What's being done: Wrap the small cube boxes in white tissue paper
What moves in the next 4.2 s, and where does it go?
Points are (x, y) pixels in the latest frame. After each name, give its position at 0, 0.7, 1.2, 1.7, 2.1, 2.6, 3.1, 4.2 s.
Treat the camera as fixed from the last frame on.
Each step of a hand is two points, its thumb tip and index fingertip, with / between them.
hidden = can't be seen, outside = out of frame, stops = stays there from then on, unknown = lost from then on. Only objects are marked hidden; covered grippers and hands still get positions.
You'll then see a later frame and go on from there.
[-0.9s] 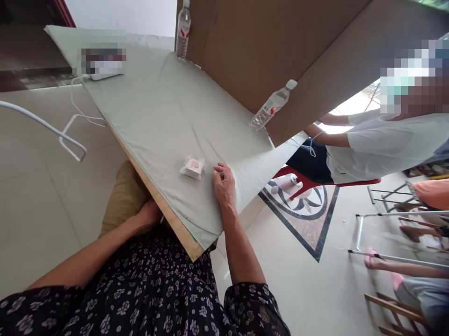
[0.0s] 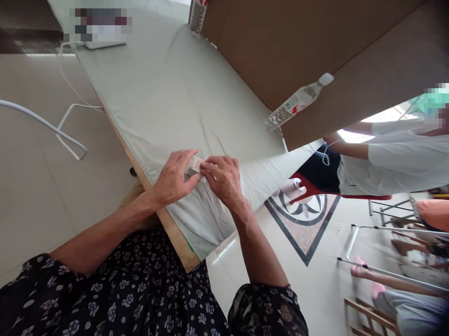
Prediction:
small cream cube box with red logo: (194, 167) (198, 167) (202, 165) (199, 169) (200, 171) (201, 172) (204, 166) (204, 166)
white tissue paper sheet: (195, 165) (203, 165) (212, 152) (211, 156) (207, 159) (210, 163) (214, 153) (217, 156)
left hand: (195, 173)/(198, 153) (203, 171)/(200, 145) (205, 171)/(206, 150) (197, 158)/(196, 154) (178, 167)/(185, 149) (200, 172)/(202, 152) (189, 149)/(190, 151) (190, 158)/(186, 161)
right hand: (202, 168)/(199, 167) (215, 145)/(212, 148) (225, 118)/(221, 122) (242, 152)/(238, 150) (199, 202)/(199, 187) (207, 197)/(218, 181) (227, 169)/(234, 153) (204, 197)/(198, 194)

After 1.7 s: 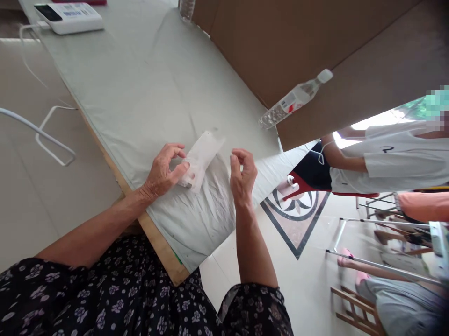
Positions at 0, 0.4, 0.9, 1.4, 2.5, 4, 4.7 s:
small cream cube box with red logo: (189, 175) (190, 176) (190, 178) (195, 170) (195, 170) (195, 170) (246, 172)
left hand: (185, 164)/(184, 158) (166, 172)/(174, 153) (189, 180)/(190, 156) (177, 153)/(178, 155) (179, 162)/(175, 166) (187, 180)/(195, 159) (184, 185)/(192, 156)
right hand: (234, 156)/(230, 154) (190, 209)/(190, 193) (197, 206)/(208, 188) (219, 173)/(226, 157) (193, 206)/(188, 201) (186, 177)/(189, 162) (237, 173)/(247, 164)

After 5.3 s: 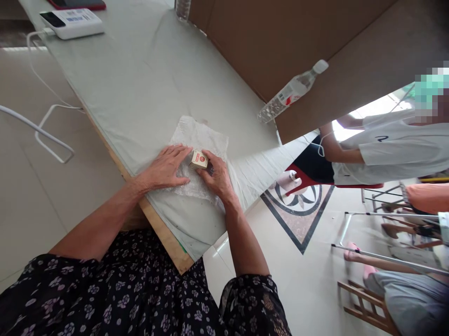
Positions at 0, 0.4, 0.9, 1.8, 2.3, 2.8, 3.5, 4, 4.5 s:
small cream cube box with red logo: (199, 161) (200, 161) (200, 161) (199, 164) hidden hidden hidden hidden (207, 168)
white tissue paper sheet: (200, 157) (200, 157) (203, 149) (203, 149) (201, 148) (198, 147) (212, 148) (215, 151) (211, 157)
left hand: (188, 178)/(194, 150) (180, 189)/(185, 161) (194, 164)/(192, 164) (198, 160)/(192, 161) (178, 154)/(178, 146) (176, 157)/(166, 152) (192, 156)/(190, 157) (195, 166)/(199, 165) (194, 169)/(200, 167)
right hand: (199, 169)/(200, 151) (197, 202)/(198, 184) (212, 164)/(210, 167) (208, 166)/(203, 163) (193, 168)/(189, 161) (192, 168)/(191, 164) (195, 168)/(194, 161) (210, 173)/(204, 170) (213, 166)/(228, 157)

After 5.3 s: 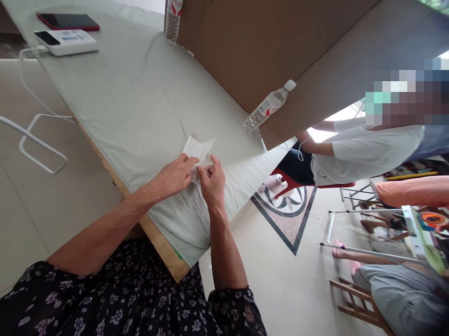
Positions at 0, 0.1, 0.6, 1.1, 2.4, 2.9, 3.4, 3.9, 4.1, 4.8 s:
white tissue paper sheet: (198, 156) (196, 155) (192, 156) (194, 155) (196, 159) (189, 180) (193, 170) (188, 159) (187, 161) (185, 163)
left hand: (188, 174)/(198, 165) (189, 173)/(198, 161) (185, 172)/(189, 161) (191, 172)/(191, 170) (190, 171)/(188, 162) (183, 179)/(192, 166) (190, 170)/(188, 168) (188, 166)/(188, 147) (189, 168)/(182, 143) (190, 168)/(181, 143)
right hand: (199, 167)/(208, 154) (196, 169)/(204, 155) (192, 177)/(190, 157) (204, 159)/(206, 152) (193, 149)/(191, 154) (191, 185)/(185, 175) (194, 168)/(189, 161) (189, 161)/(195, 146) (198, 163)/(202, 152) (191, 165)/(197, 145)

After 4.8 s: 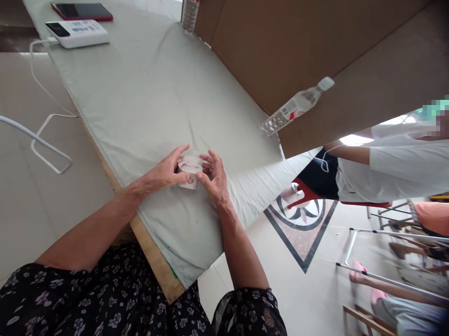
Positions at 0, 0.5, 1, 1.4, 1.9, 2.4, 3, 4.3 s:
left hand: (194, 177)/(187, 146) (192, 174)/(187, 145) (191, 173)/(190, 148) (192, 169)/(192, 149) (191, 164)/(195, 154) (185, 167)/(188, 149) (183, 165)/(186, 149) (181, 180)/(189, 148)
right hand: (195, 173)/(204, 149) (195, 171)/(202, 151) (192, 178)/(194, 156) (197, 157)/(197, 162) (192, 177)/(188, 176) (186, 178)/(183, 171) (204, 176)/(209, 163) (186, 180)/(195, 160)

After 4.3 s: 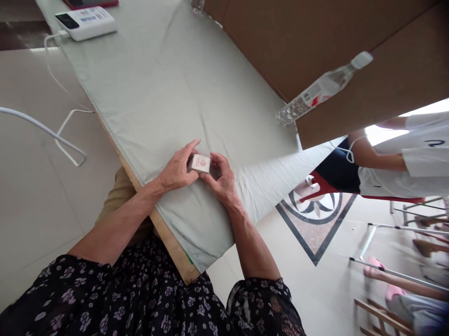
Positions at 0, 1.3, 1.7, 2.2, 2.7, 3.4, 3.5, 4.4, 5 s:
small cream cube box with red logo: (201, 164) (198, 166) (198, 166) (197, 167) (197, 166) (191, 178) (191, 178) (205, 178) (208, 176)
white tissue paper sheet: (201, 164) (197, 167) (197, 167) (197, 166) (200, 160) (205, 159) (203, 160) (214, 157) (209, 148)
left hand: (194, 173)/(201, 141) (185, 161)/(188, 130) (184, 157)/(188, 134) (191, 164)/(197, 140) (195, 165)/(201, 142) (199, 165)/(205, 150) (197, 165)/(204, 149) (198, 162)/(193, 155) (173, 148)/(174, 136)
right hand: (199, 173)/(207, 153) (211, 171)/(213, 154) (199, 174)/(209, 151) (204, 166)/(202, 160) (206, 152)/(201, 156) (233, 115)/(229, 116) (239, 121)/(236, 120) (228, 155)/(224, 159) (241, 155)/(243, 149)

